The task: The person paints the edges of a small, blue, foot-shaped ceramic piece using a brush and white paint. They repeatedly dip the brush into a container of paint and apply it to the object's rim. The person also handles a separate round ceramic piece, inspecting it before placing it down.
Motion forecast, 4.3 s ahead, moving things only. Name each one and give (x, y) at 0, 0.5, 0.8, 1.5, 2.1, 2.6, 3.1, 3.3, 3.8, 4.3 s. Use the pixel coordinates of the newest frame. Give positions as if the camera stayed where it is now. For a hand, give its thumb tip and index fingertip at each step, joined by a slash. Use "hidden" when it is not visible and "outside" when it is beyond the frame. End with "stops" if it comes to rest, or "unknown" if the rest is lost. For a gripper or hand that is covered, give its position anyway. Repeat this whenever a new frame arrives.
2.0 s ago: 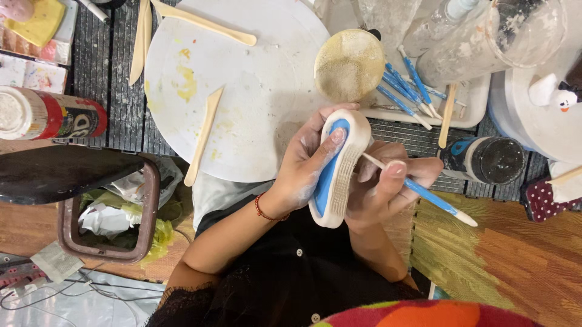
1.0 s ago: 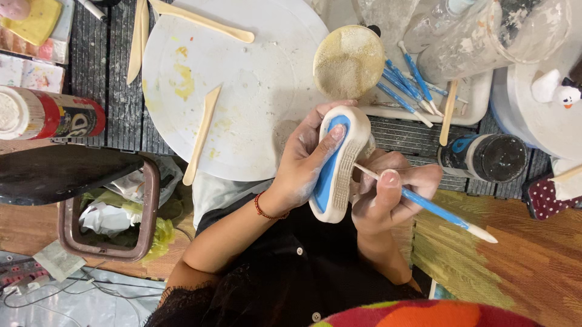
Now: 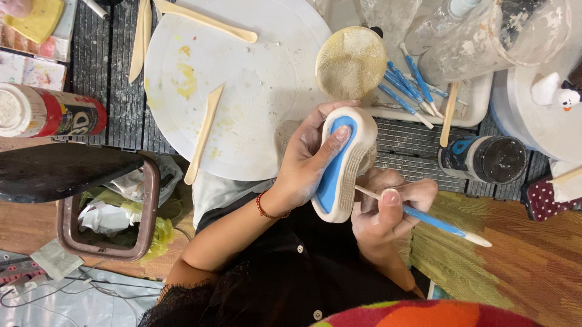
blue and white foot-shaped ceramic piece: (343, 164) (290, 149) (239, 150) (237, 145) (215, 144) (217, 136) (214, 138) (218, 132) (212, 133) (210, 133)
blue-handled sculpting tool with white tips: (424, 217) (440, 203) (424, 193) (416, 222) (294, 50) (256, 44) stops
small clear spray bottle: (438, 25) (438, 25) (438, 25) (438, 25) (438, 25) (438, 25) (438, 25) (438, 25) (438, 25) outside
left hand: (345, 130)/(352, 105) (284, 113)/(287, 85) (223, 118)/(220, 89) (216, 115)/(223, 91) (186, 110)/(202, 93) (190, 114)/(200, 90) (191, 113)/(200, 84) (198, 109)/(208, 85) (192, 108)/(204, 96) (189, 108)/(202, 89)
right hand: (378, 187)/(392, 188) (413, 178)/(416, 182) (401, 172)/(402, 177) (382, 198)/(381, 198) (256, 98)/(281, 81) (221, 101)/(237, 84) outside outside (431, 9)/outside outside

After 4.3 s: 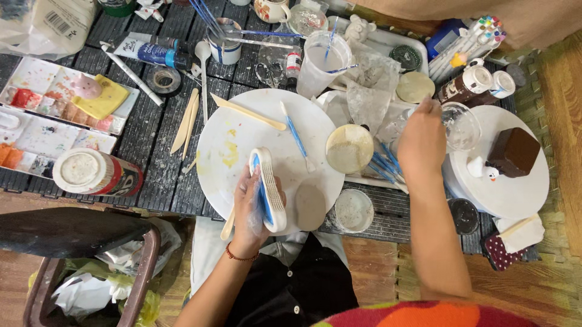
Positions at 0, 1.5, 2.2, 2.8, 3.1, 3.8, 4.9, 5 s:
blue and white foot-shaped ceramic piece: (267, 189) (267, 188) (275, 191) (283, 198) stops
small clear spray bottle: (398, 124) (378, 205) (366, 239) (358, 239) (371, 238) (366, 237) (418, 217) (422, 212)
left hand: (258, 170)/(266, 159) (257, 171)/(264, 166) (269, 170)/(273, 156) (283, 178)/(280, 158) stops
right hand: (417, 123)/(429, 96) (400, 175)/(361, 146) (358, 248)/(375, 212) (339, 235)/(346, 223) (349, 233)/(360, 221) (345, 232)/(361, 215) (411, 206)/(448, 198) (417, 203)/(453, 197)

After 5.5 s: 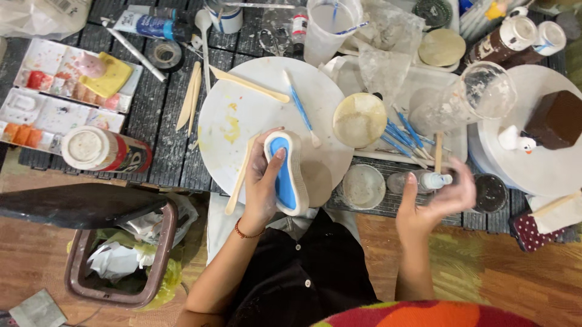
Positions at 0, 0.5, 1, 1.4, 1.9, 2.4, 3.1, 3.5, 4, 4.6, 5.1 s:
blue and white foot-shaped ceramic piece: (286, 173) (276, 170) (257, 175) (270, 178) (272, 173) stops
round gray clay slab: (315, 183) (315, 183) (315, 183) (344, 184) (384, 202) (365, 203) (359, 199) (352, 190) (350, 186) (357, 189) (354, 195)
left hand: (283, 150)/(280, 130) (268, 148)/(268, 130) (259, 157)/(246, 136) (274, 162)/(255, 140) (305, 183)/(287, 149) (346, 215)/(354, 194) (351, 212)/(351, 185) (342, 205)/(342, 177) (339, 203)/(339, 172) (338, 204)/(347, 176) (339, 207)/(346, 180)
right hand: (415, 175)/(464, 176) (325, 193)/(347, 158) (301, 210)/(320, 161) (329, 215)/(360, 163) (360, 227)/(410, 190) (344, 228)/(389, 183) (375, 184)/(374, 174) (371, 187)/(374, 179) (370, 190)/(376, 184) (347, 201)/(370, 175) (375, 185)/(376, 181)

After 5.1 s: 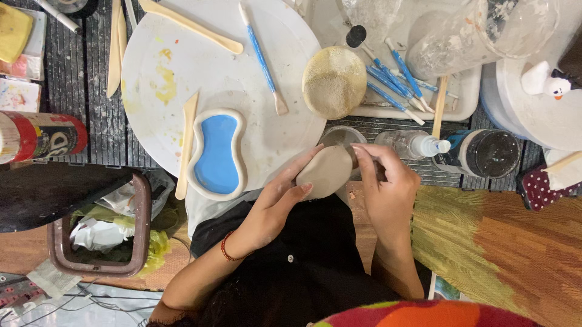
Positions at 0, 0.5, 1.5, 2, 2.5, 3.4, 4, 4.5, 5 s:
left hand: (307, 188)/(319, 149) (295, 204)/(314, 150) (293, 198)/(320, 152) (315, 188)/(323, 155) (322, 194)/(324, 158) (299, 172)/(310, 161) (293, 169)/(307, 155) (301, 174)/(313, 161) (299, 173)/(312, 159)
right hand: (357, 151)/(358, 146) (351, 161)/(355, 150) (323, 163)/(335, 143) (348, 151)/(348, 144) (347, 164)/(346, 136) (350, 168)/(351, 141) (311, 187)/(327, 138) (354, 149)/(352, 142) (316, 193)/(338, 146)

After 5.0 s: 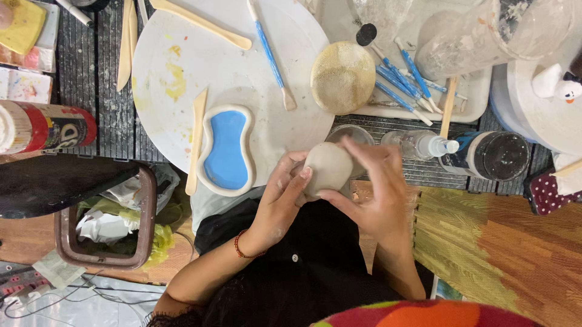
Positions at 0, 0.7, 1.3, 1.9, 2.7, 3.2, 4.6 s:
round gray clay slab: (326, 170) (330, 169) (346, 187) (334, 180) (280, 161) (254, 160) (274, 165)
left hand: (306, 169)/(318, 155) (331, 192)/(324, 156) (320, 197)/(338, 155) (321, 176)/(336, 167) (202, 188)/(183, 145) (201, 155)/(185, 117) (222, 159)/(210, 122)
right hand: (323, 189)/(347, 142) (385, 164)/(370, 159) (340, 196)/(364, 169) (353, 197)/(379, 163) (260, 188)/(286, 130) (253, 195)/(262, 131) (278, 198)/(285, 148)

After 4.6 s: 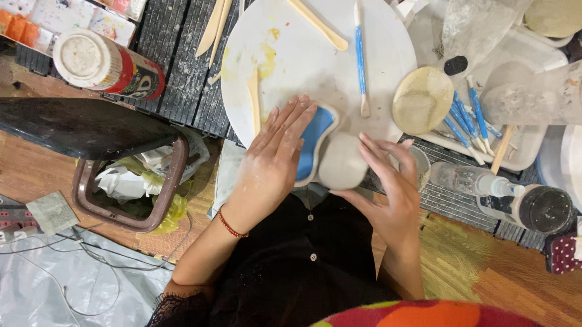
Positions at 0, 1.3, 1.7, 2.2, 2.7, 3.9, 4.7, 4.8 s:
round gray clay slab: (343, 161) (356, 198) (360, 188) (357, 201) (355, 202) (340, 157) (345, 154) (345, 153)
left hand: (298, 142)/(309, 104) (346, 205)/(333, 181) (348, 186)/(327, 161) (348, 203)/(328, 196) (344, 203)/(332, 192) (316, 188)/(326, 107) (326, 188)/(324, 101) (326, 189)/(326, 102)
right hand: (334, 192)/(363, 147) (369, 193)/(369, 179) (387, 175)/(370, 162) (378, 198)/(373, 175) (373, 200)/(368, 177) (346, 141)/(359, 129) (343, 187)/(368, 127) (344, 185)/(367, 126)

